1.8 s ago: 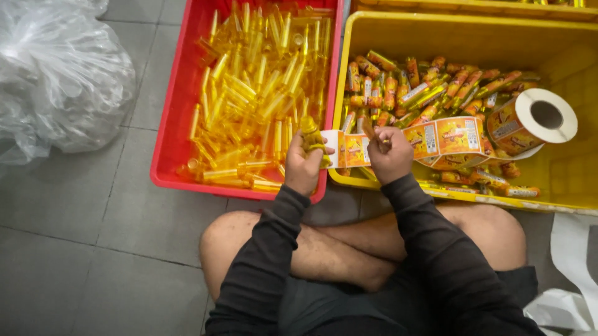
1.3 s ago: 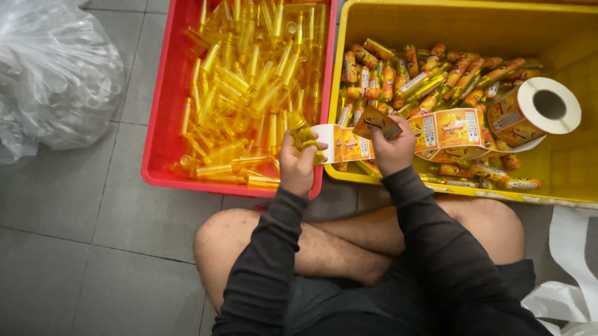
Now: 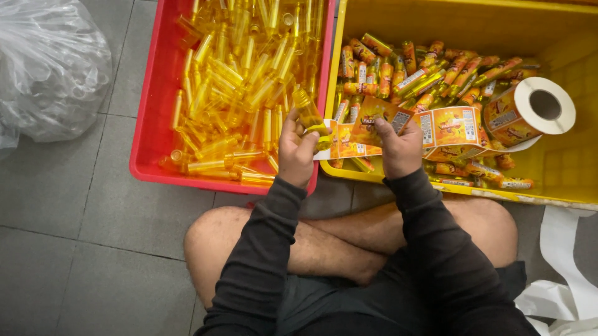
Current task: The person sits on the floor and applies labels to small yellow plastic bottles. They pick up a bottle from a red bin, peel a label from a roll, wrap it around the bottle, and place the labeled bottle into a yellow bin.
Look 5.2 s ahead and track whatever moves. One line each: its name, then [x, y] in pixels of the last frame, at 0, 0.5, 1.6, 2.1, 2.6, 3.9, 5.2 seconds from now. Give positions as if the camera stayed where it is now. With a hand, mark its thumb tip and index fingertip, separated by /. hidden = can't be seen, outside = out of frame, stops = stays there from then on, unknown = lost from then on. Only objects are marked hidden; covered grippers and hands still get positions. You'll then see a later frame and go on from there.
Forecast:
small yellow plastic bottle: [309, 115] [307, 118] [313, 121] [316, 121] [318, 121] [333, 132] [334, 133]
orange Passion label: [379, 121] [376, 125] [374, 129] [368, 136] [368, 137] [361, 141] [359, 142]
left hand: [313, 136]/[303, 108] [321, 135]/[312, 108] [303, 119]/[315, 111] [319, 121]/[321, 107] [319, 125]/[323, 113] [323, 132]/[341, 115] [325, 133]/[345, 119]
right hand: [382, 125]/[383, 117] [376, 128]/[378, 116] [369, 135]/[372, 120] [364, 142]/[368, 132] [367, 145]/[368, 130] [358, 140]/[361, 136] [358, 141]/[358, 135]

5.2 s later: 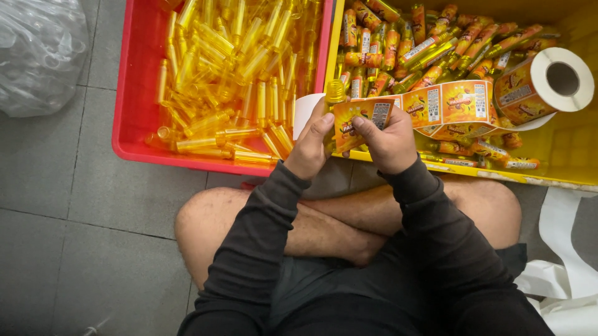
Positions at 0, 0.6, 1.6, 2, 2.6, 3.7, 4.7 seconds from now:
small yellow plastic bottle: [335, 114] [335, 114] [338, 123] [346, 121] [343, 119] [336, 117] [338, 115]
left hand: [325, 114]/[347, 98] [329, 115]/[348, 97] [354, 142]/[352, 111] [364, 166]/[361, 109] [359, 157]/[359, 113] [350, 135]/[342, 102] [342, 128]/[341, 100]
right hand: [361, 122]/[360, 116] [359, 122]/[359, 116] [376, 117]/[371, 125] [383, 115]/[378, 123] [381, 114]/[378, 123] [375, 116]/[372, 122] [370, 114]/[369, 126]

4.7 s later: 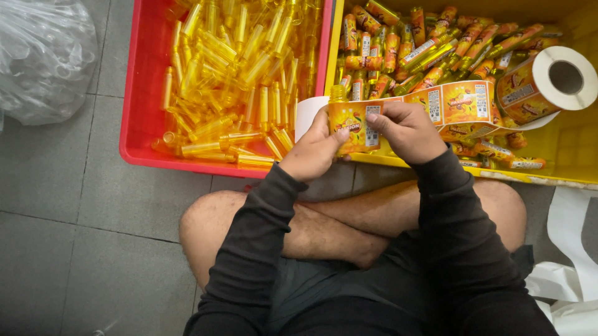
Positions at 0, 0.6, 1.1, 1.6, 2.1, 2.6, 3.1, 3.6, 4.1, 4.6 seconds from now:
small yellow plastic bottle: [339, 119] [340, 121] [338, 123] [335, 123] [339, 123] [325, 115] [313, 117] [318, 126] [349, 165] [339, 120]
orange Passion label: [355, 126] [354, 127] [351, 129] [347, 131] [350, 129] [336, 117] [323, 117] [333, 131] [369, 173] [364, 126]
roll of orange labels with trailing strip: [463, 102] [464, 102] [464, 102] [463, 102] [463, 102] [469, 103] [472, 107] [473, 114] [474, 117] [465, 114]
left hand: [343, 132]/[342, 104] [347, 155]/[341, 107] [348, 149]/[345, 111] [345, 128]/[345, 112] [345, 156]/[340, 107] [339, 143]/[324, 104] [331, 142]/[307, 106] [341, 139]/[323, 112] [362, 156]/[353, 132] [342, 106]/[339, 92]
right hand: [370, 118]/[370, 129] [370, 119]/[365, 130] [366, 124]/[363, 135] [363, 126]/[364, 139] [369, 123]/[366, 133] [374, 126]/[377, 117] [361, 138]/[368, 130] [361, 142]/[369, 136] [360, 145]/[369, 141] [352, 140]/[365, 137]

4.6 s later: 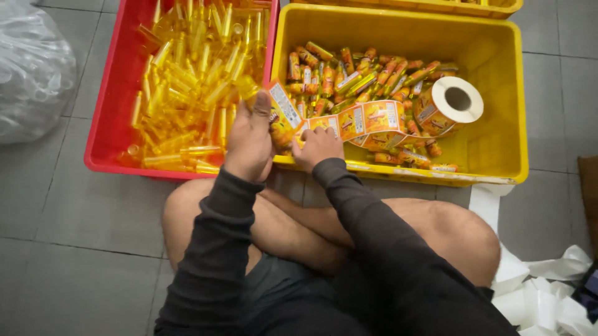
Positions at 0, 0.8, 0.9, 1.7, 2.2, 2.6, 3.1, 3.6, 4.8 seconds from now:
small yellow plastic bottle: [262, 109] [260, 101] [260, 102] [273, 111] [278, 112] [273, 115] [275, 113] [263, 114] [277, 116]
orange Passion label: [281, 114] [263, 105] [264, 106] [276, 111] [281, 113] [275, 118] [276, 112] [265, 120] [276, 117]
roll of orange labels with trailing strip: [378, 118] [367, 113] [367, 111] [366, 105] stops
left hand: [258, 95]/[262, 90] [257, 102]/[258, 90] [260, 104]/[261, 92] [270, 100]/[275, 94] [282, 120]/[276, 97] [269, 103]/[275, 96] [286, 132]/[270, 98] [266, 97]/[268, 107] [288, 137]/[280, 110]

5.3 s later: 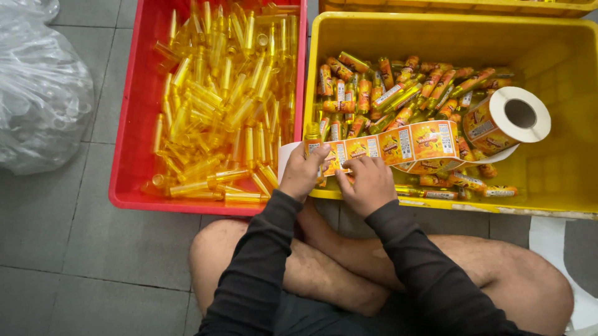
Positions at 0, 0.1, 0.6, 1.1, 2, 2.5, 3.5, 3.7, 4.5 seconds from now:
small yellow plastic bottle: [314, 149] [317, 150] [351, 167] [388, 61] hidden hidden hidden hidden hidden
orange Passion label: [315, 153] [318, 154] [346, 170] hidden hidden hidden hidden hidden hidden
roll of orange labels with trailing strip: [432, 140] [432, 140] [434, 138] [432, 136] [418, 121] [418, 127] [401, 140] [421, 138] [421, 138]
orange Passion label: hidden hidden [329, 150] [332, 156] [342, 151] [350, 166] [432, 128] [346, 167] [360, 141]
left hand: [328, 141]/[324, 149] [328, 143]/[326, 153] [362, 181]/[354, 164] [314, 160]/[298, 131] [338, 162]/[342, 160] [347, 174]/[342, 186] [316, 187]/[298, 151] [347, 204]/[323, 151] [259, 175]/[245, 157]
right hand: [337, 171]/[346, 167] [339, 169]/[346, 167] [354, 168]/[350, 151] [382, 141]/[412, 115] [349, 169]/[348, 149] [352, 177]/[343, 169] [469, 135]/[453, 145] [338, 187]/[339, 158] [357, 157]/[370, 165]

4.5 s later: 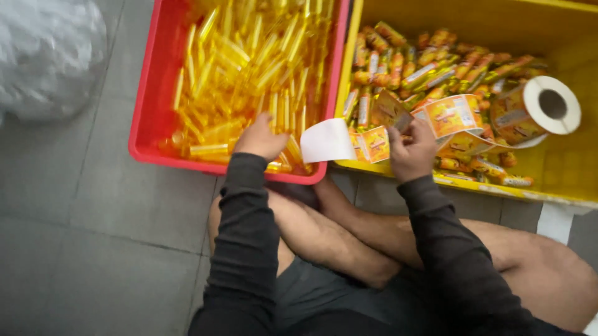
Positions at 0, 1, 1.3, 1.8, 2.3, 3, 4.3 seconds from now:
orange Passion label: [391, 112] [373, 166] [381, 194] [350, 202] [365, 212] [345, 207] [372, 110]
small yellow plastic bottle: hidden hidden hidden hidden [272, 131] [270, 134] [328, 88]
left hand: [286, 137]/[270, 119] [273, 155]/[266, 156] [272, 149]/[263, 138] [273, 146]/[258, 133] [275, 141]/[265, 129] [280, 139]/[266, 124] [329, 100]/[318, 75]
right hand: [388, 127]/[399, 136] [393, 178]/[387, 170] [390, 215]/[385, 203] [368, 214]/[369, 221] [371, 211]/[371, 212] [350, 214]/[353, 209] [376, 105]/[380, 99]

